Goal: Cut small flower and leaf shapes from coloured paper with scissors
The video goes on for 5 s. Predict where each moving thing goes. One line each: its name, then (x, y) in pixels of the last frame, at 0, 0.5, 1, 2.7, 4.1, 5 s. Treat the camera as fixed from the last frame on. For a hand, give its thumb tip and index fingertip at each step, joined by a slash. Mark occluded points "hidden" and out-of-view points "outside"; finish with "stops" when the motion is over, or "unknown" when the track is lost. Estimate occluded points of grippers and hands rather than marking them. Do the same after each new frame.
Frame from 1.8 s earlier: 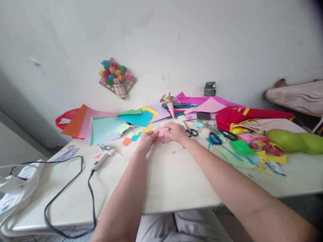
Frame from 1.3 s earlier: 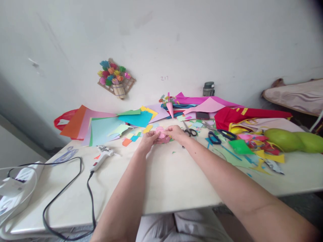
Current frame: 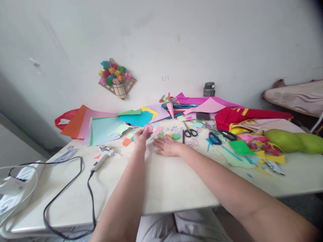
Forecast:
small pink paper piece: (149, 128) (149, 129) (157, 136) (159, 140) (157, 133) (156, 132)
black-handled scissors: (188, 130) (188, 130) (188, 130) (188, 130) (187, 127) (185, 122)
left hand: (150, 126)/(149, 130) (150, 126)/(148, 131) (159, 134)/(155, 138) (160, 138)/(156, 139) (158, 130)/(157, 133) (156, 130)/(156, 132)
right hand: (154, 152)/(152, 143) (158, 145)/(156, 139) (165, 136)/(163, 136) (168, 129)/(167, 130) (185, 133)/(186, 128) (187, 126)/(186, 121)

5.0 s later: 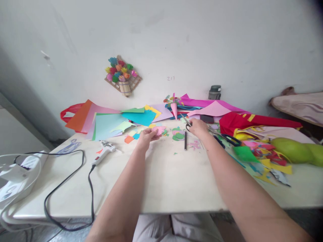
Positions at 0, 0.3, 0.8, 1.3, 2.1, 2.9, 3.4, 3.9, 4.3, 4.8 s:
small pink paper piece: (159, 131) (159, 132) (163, 137) (161, 133) (156, 129) stops
black-handled scissors: (188, 124) (182, 122) (169, 129) (168, 125) (169, 133) stops
left hand: (159, 129)/(158, 131) (159, 129)/(158, 132) (165, 134)/(162, 137) (164, 132)/(162, 134) (157, 127)/(157, 130) stops
right hand: (190, 128)/(189, 123) (176, 125)/(176, 122) (164, 135)/(165, 129) (166, 131)/(166, 126) (165, 134)/(170, 138) (165, 137)/(170, 139) stops

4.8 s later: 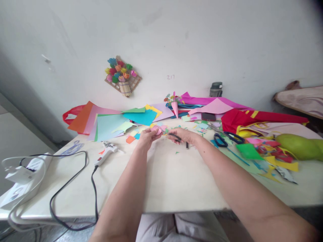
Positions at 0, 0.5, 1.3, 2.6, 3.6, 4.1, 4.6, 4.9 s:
right hand: (166, 138)/(171, 139) (167, 138)/(171, 139) (168, 137)/(169, 138) (161, 135)/(167, 137) (162, 135)/(168, 137) (160, 136)/(165, 137) stops

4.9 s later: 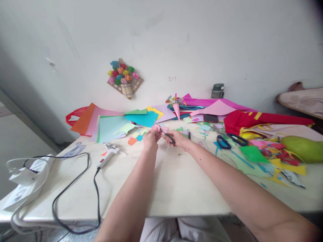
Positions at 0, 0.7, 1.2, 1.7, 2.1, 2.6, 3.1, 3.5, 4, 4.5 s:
small pink paper piece: (157, 128) (157, 128) (158, 128) (159, 130) (163, 132) (164, 132) (163, 132) (162, 131) (167, 134) (166, 132)
black-handled scissors: (166, 134) (165, 135) (167, 133) (173, 128) (173, 128) (173, 128) (173, 127) (175, 125) stops
left hand: (158, 128)/(157, 129) (158, 128)/(157, 128) (159, 127)/(157, 129) (161, 128)/(159, 130) (165, 130)/(164, 132) (166, 130)/(164, 132) (165, 129)/(164, 131) (165, 130)/(163, 132) (171, 133)/(167, 132) (169, 132)/(166, 135)
right hand: (161, 138)/(165, 140) (158, 138)/(164, 140) (159, 137)/(164, 137) (167, 133)/(170, 132) (166, 134)/(169, 127) (167, 133)/(170, 126) (167, 133)/(169, 127) (168, 130)/(172, 125) stops

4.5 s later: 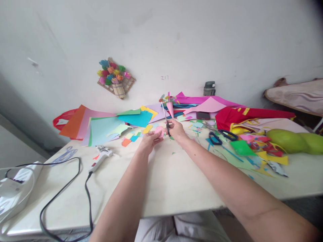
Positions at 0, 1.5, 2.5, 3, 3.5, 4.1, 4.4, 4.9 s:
small pink paper piece: (159, 132) (158, 131) (152, 128) stops
black-handled scissors: (167, 124) (167, 124) (163, 133) stops
left hand: (162, 132)/(160, 135) (162, 131)/(159, 134) (154, 127)/(152, 131) stops
right hand: (160, 129)/(164, 123) (163, 130)/(164, 124) (160, 135)/(165, 138) stops

